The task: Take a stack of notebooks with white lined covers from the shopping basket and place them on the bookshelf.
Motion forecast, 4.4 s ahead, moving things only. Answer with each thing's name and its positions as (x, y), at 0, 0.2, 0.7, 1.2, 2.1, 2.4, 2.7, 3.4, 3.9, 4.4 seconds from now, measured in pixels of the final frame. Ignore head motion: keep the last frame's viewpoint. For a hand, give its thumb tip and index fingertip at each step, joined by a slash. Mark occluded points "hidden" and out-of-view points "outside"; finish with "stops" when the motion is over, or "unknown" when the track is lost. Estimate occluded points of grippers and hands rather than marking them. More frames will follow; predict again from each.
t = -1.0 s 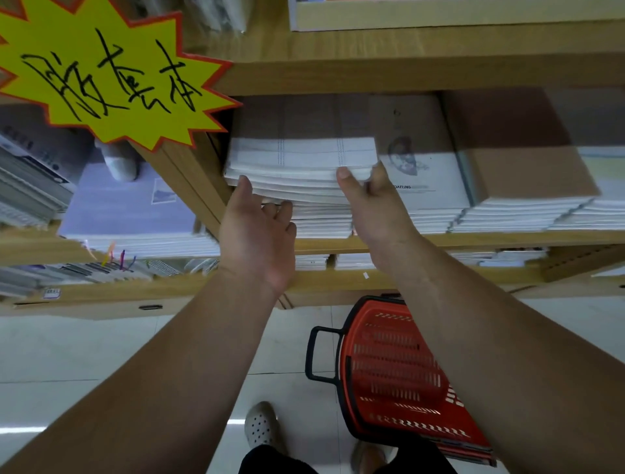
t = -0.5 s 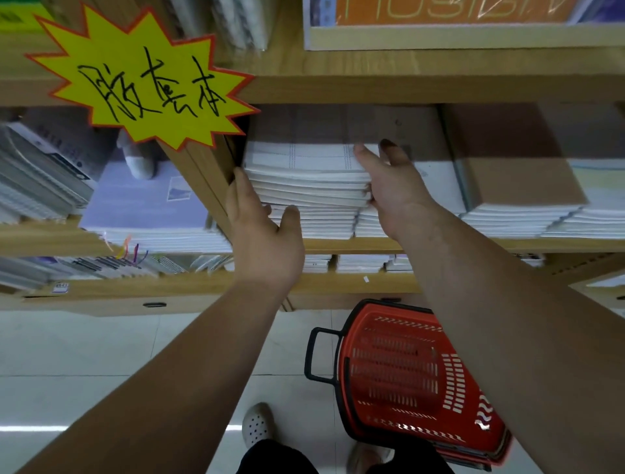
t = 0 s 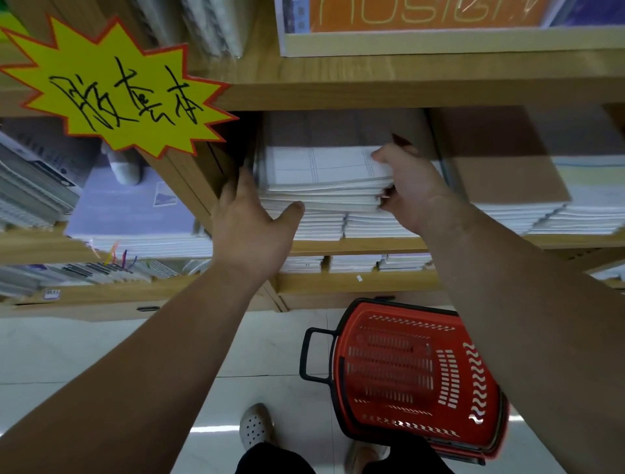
stack of white lined notebooks: (325, 159) (323, 158) (433, 160) (414, 160) (398, 155) (396, 151) (396, 151) (403, 151) (402, 152) (410, 151)
left hand: (295, 197)/(243, 161) (304, 196)/(255, 164) (385, 214)/(374, 173) (374, 201)/(351, 162) (380, 201)/(360, 138) (393, 196)/(353, 130) (391, 190)/(353, 128) (391, 210)/(368, 135) (362, 214)/(373, 152) (397, 198)/(376, 151)
right hand: (365, 151)/(372, 150) (348, 138)/(365, 127) (473, 153)/(482, 141) (441, 145)/(449, 148) (422, 151)/(431, 136) (415, 144)/(428, 118) (412, 138)/(432, 117) (448, 146)/(451, 139) (416, 209)/(427, 150) (424, 167)/(449, 143)

